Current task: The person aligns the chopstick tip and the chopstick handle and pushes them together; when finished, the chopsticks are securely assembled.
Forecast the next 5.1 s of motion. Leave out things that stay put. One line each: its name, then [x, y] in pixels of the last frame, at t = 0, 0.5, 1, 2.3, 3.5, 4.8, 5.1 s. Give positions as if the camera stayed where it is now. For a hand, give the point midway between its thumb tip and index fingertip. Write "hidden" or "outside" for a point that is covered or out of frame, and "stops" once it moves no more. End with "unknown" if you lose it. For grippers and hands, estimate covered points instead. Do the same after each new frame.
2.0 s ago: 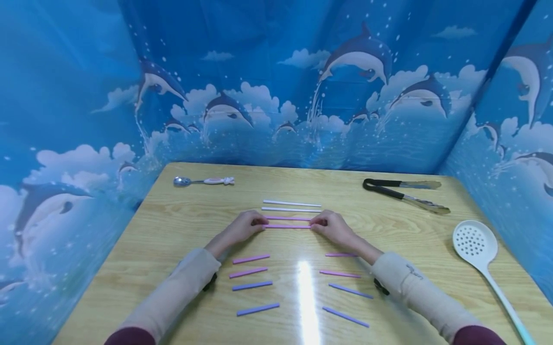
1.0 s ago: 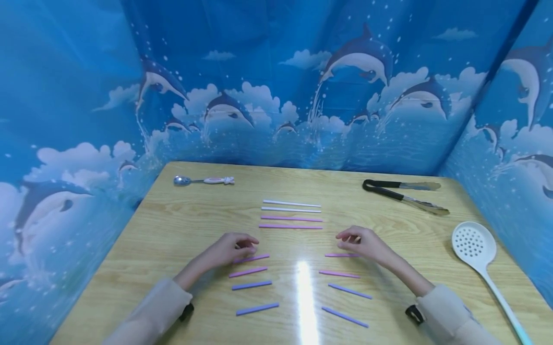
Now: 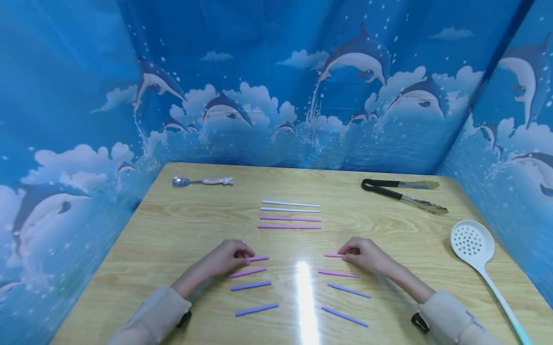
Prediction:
pink chopstick handle: [251, 260] [263, 250] [273, 247] [276, 244] [274, 239] stops
pink chopstick tip: [340, 256] [328, 249] [312, 246] [306, 243] [305, 240] [305, 236] [305, 235]
left hand: [251, 260] [263, 251] [272, 249] [276, 246] [273, 241] [267, 236] [267, 236]
right hand: [340, 256] [327, 251] [312, 247] [305, 246] [305, 243] [308, 237] [308, 237]

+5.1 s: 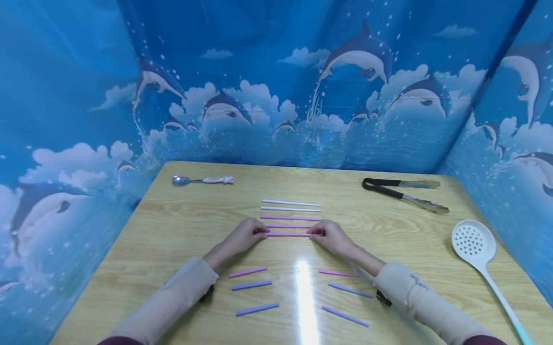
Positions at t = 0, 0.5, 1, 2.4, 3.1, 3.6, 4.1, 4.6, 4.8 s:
pink chopstick handle: [248, 272] [248, 272] [248, 272] [249, 273] [266, 262] [279, 260] [279, 258] stops
pink chopstick tip: [339, 273] [339, 273] [339, 273] [337, 274] [327, 266] [312, 261] [311, 259] [310, 257] [309, 255]
left hand: [268, 235] [267, 235] [265, 236] [255, 272] [270, 263] [281, 263] [281, 259] stops
right hand: [309, 237] [309, 236] [314, 235] [330, 274] [320, 268] [307, 264] [305, 262] [304, 259] [303, 257]

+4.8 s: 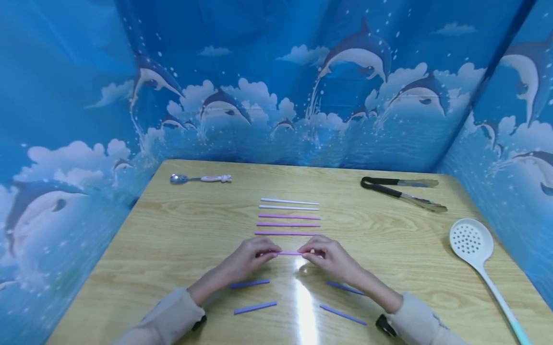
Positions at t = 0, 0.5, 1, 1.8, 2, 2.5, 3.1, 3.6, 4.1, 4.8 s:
pink chopstick handle: [276, 253] [276, 249] [274, 242] stops
pink chopstick tip: [308, 254] [307, 251] [307, 243] stops
blue chopstick handle: [250, 284] [250, 284] [250, 284] [250, 284] [250, 284] [250, 284] [250, 284] [250, 284] [253, 284] [263, 275]
blue chopstick tip: [347, 288] [347, 288] [347, 288] [347, 288] [347, 288] [347, 288] [347, 288] [347, 288] [344, 289] [333, 279]
left hand: [278, 254] [278, 250] [272, 243] [266, 243] [266, 243] [265, 243] [259, 247] [259, 273] [257, 284] [267, 275]
right hand: [301, 256] [300, 253] [313, 244] [312, 244] [311, 244] [312, 244] [320, 250] [327, 276] [332, 287] [323, 276]

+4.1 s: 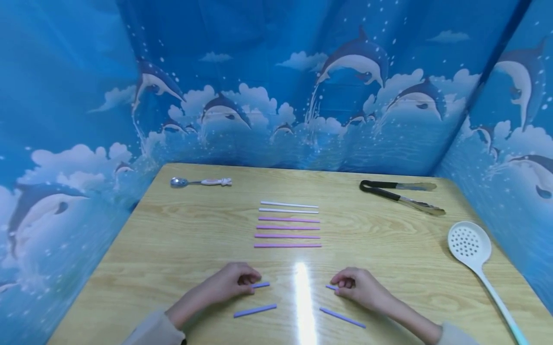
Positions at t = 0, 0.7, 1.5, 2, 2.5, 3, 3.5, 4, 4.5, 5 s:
blue chopstick handle: [252, 287] [263, 277] [276, 273] [275, 270] [275, 268] [275, 269] [276, 266] [274, 257] stops
blue chopstick tip: [344, 291] [333, 281] [310, 274] [310, 270] [307, 267] [306, 267] [308, 267] [307, 257] stops
left hand: [257, 287] [267, 277] [281, 275] [282, 272] [282, 271] [280, 272] [284, 269] [273, 258] [266, 255] [266, 256]
right hand: [332, 290] [323, 278] [302, 275] [301, 273] [299, 270] [298, 272] [301, 270] [314, 259] [309, 256] [309, 256]

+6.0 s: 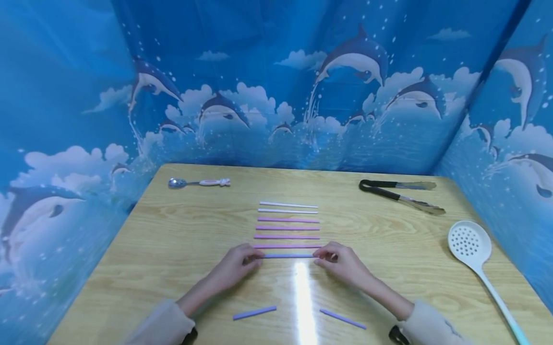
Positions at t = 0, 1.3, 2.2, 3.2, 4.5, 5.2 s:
blue chopstick handle: [255, 312] [257, 311] [275, 287] [276, 281] [273, 268] [271, 266]
blue chopstick tip: [343, 319] [339, 317] [313, 290] [311, 282] [308, 268] [307, 265]
left hand: [262, 261] [264, 310] [281, 290] [283, 283] [275, 270] [264, 266]
right hand: [314, 260] [326, 313] [301, 290] [301, 284] [311, 270] [314, 267]

